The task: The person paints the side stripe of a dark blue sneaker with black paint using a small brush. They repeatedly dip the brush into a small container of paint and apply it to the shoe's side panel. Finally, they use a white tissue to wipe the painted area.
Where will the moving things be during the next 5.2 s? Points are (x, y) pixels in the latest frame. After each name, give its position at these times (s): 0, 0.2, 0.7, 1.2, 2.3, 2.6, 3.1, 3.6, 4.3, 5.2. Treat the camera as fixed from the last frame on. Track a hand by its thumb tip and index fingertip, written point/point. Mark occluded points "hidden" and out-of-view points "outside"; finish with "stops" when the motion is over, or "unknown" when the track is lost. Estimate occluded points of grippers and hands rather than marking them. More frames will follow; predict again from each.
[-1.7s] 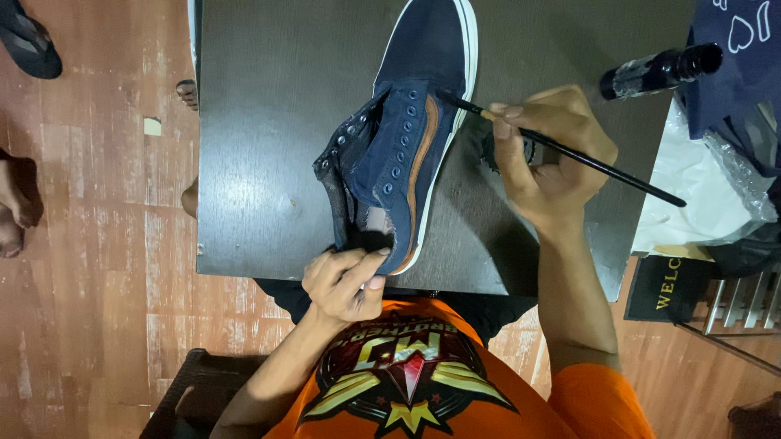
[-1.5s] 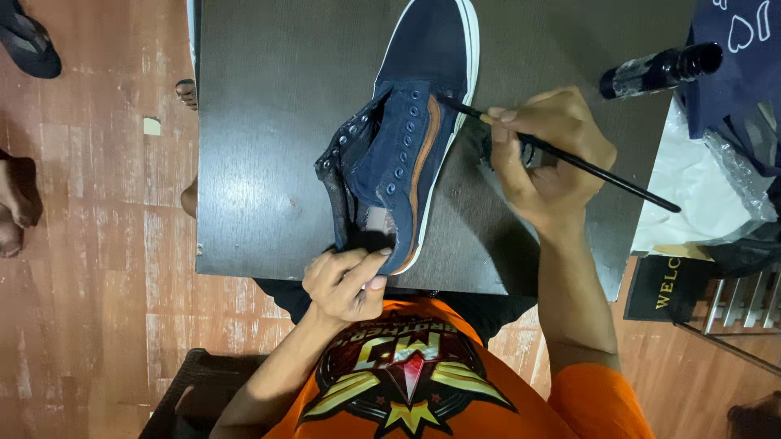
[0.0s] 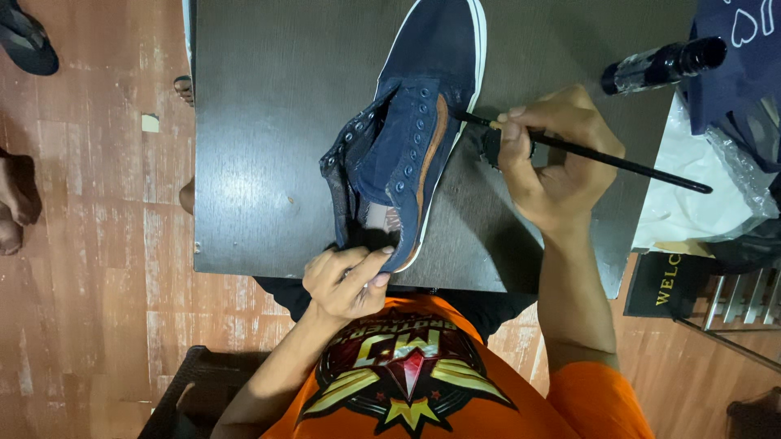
long black paintbrush: (580, 150) (582, 151) (586, 152) (620, 140) (587, 150) (588, 155) (587, 149) (583, 160) (587, 163) (570, 141)
right hand: (513, 123)/(519, 120) (513, 122)/(521, 120) (514, 129)/(522, 125) (540, 119)/(566, 114) (523, 126)/(540, 128) (522, 131)/(538, 135) (522, 125)/(537, 130) (518, 133)/(526, 139) (516, 145)/(533, 147) (510, 119)/(518, 126)

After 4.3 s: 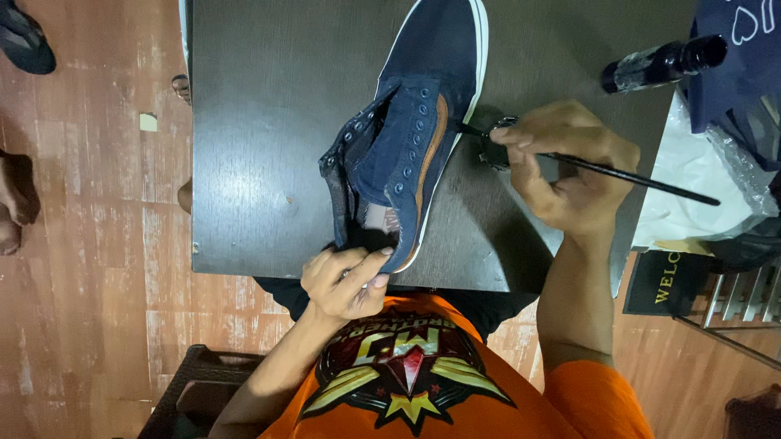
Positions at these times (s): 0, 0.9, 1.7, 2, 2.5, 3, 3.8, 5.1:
long black paintbrush: (586, 163) (568, 142) (566, 140) (581, 136) (574, 140) (594, 136) (574, 141) (603, 150)
right hand: (514, 146)/(531, 148) (508, 120)/(517, 127) (507, 115)/(520, 126) (516, 109)/(531, 116) (510, 117)/(522, 121) (530, 109)/(532, 110) (508, 109)/(511, 111) (539, 119)/(549, 125)

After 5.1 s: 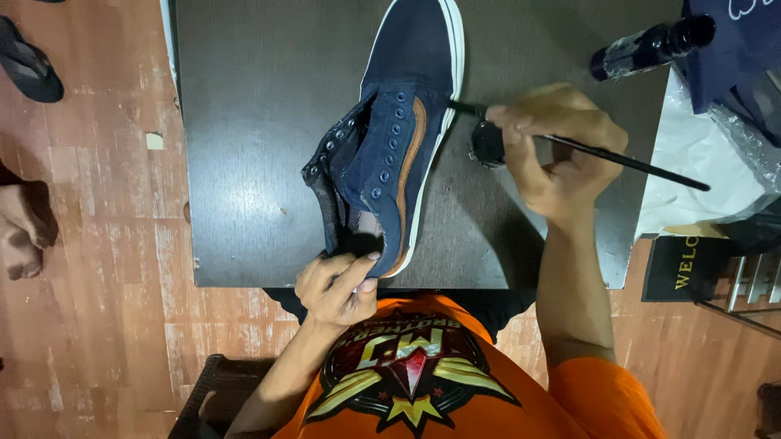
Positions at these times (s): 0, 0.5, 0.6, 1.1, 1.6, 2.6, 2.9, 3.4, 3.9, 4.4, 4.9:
long black paintbrush: (577, 145) (569, 147) (578, 148) (565, 152) (558, 174) (555, 176) (551, 175) (564, 161) (571, 149) (589, 138) (586, 188)
right hand: (512, 118)/(522, 123) (509, 128)/(512, 131) (508, 131)/(521, 132) (504, 131)/(508, 140) (496, 144)/(502, 157) (493, 144)/(496, 157) (488, 143)/(490, 158) (495, 144)/(506, 145) (501, 133)/(513, 136) (516, 110)/(524, 121) (548, 162)/(549, 166)

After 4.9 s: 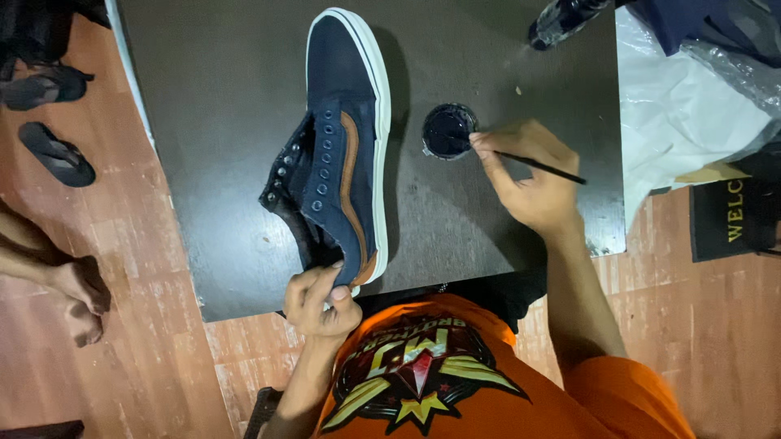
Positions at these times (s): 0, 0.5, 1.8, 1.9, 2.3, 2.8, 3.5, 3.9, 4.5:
long black paintbrush: (517, 159) (561, 150) (449, 160) (439, 175) (445, 169) (436, 163) (433, 157) (439, 152) (443, 179)
left hand: (342, 289)/(340, 265) (327, 294)/(335, 266) (332, 291)/(340, 266) (337, 289)/(343, 268) stops
right hand: (477, 142)/(475, 146) (508, 134)/(510, 136) (393, 123)/(404, 140) (389, 133)/(387, 152) (391, 125)/(394, 148) (376, 122)/(380, 136) (377, 116)/(379, 131) (389, 116)/(385, 132) (374, 147)/(381, 168)

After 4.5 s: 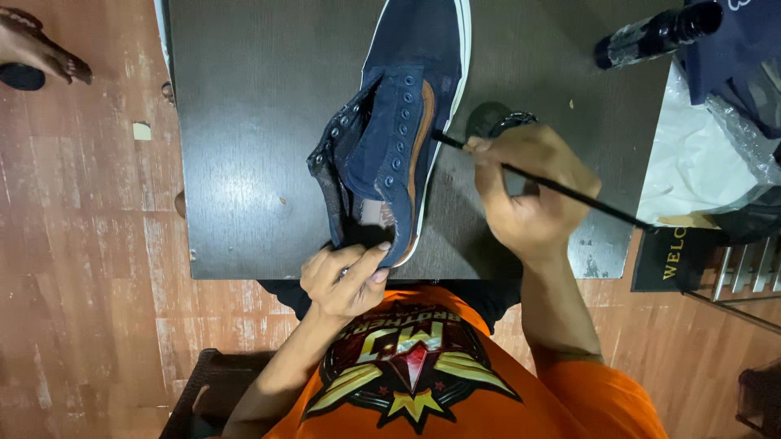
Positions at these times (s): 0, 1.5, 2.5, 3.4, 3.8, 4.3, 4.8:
long black paintbrush: (544, 182) (611, 180) (598, 164) (569, 146) (567, 140) (556, 148) (556, 136)
right hand: (471, 130)/(475, 155) (563, 157)/(562, 155) (531, 114)/(554, 119) (510, 95)/(524, 98) (512, 94)/(519, 93) (502, 100)/(502, 104) (500, 87)/(498, 89)

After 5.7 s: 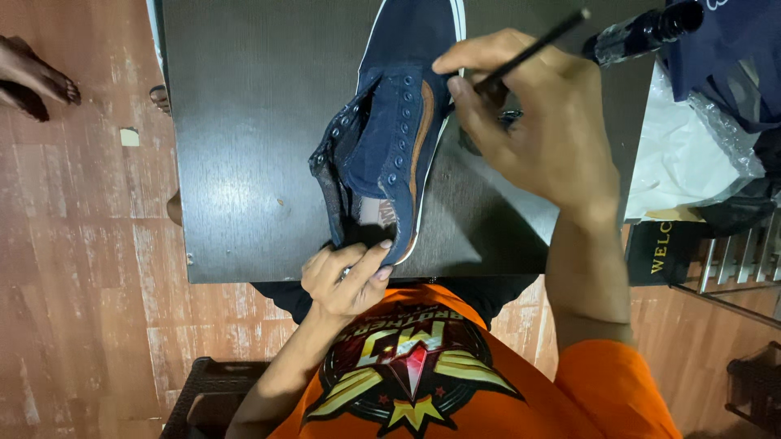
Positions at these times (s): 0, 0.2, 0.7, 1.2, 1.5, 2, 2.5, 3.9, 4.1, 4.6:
dark blue sneaker with brown stripe: (395, 126) (397, 125) (394, 128) (393, 131) (392, 132) (394, 132) (391, 128) (384, 123) (376, 120) (369, 124)
long black paintbrush: (515, 61) (482, 35) (447, 26) (420, 36) (421, 43) (425, 43) (453, 33) (660, 25) (659, 133) (628, 166)
left hand: (383, 272)/(387, 245) (383, 272)/(388, 244) (382, 274)/(387, 245) (383, 274)/(388, 244) (382, 273)/(387, 245) (384, 273)/(388, 245) (379, 273)/(382, 244) (368, 271)/(366, 243) (348, 268)/(352, 242) (337, 263)/(340, 246)
right hand: (455, 77)/(440, 71) (441, 58)/(434, 43) (432, 44)/(416, 24) (414, 62)/(406, 50) (410, 74)/(400, 62) (413, 72)/(402, 63) (425, 53)/(420, 40) (653, 2)/(688, 17) (605, 113)/(599, 115) (583, 145)/(579, 146)

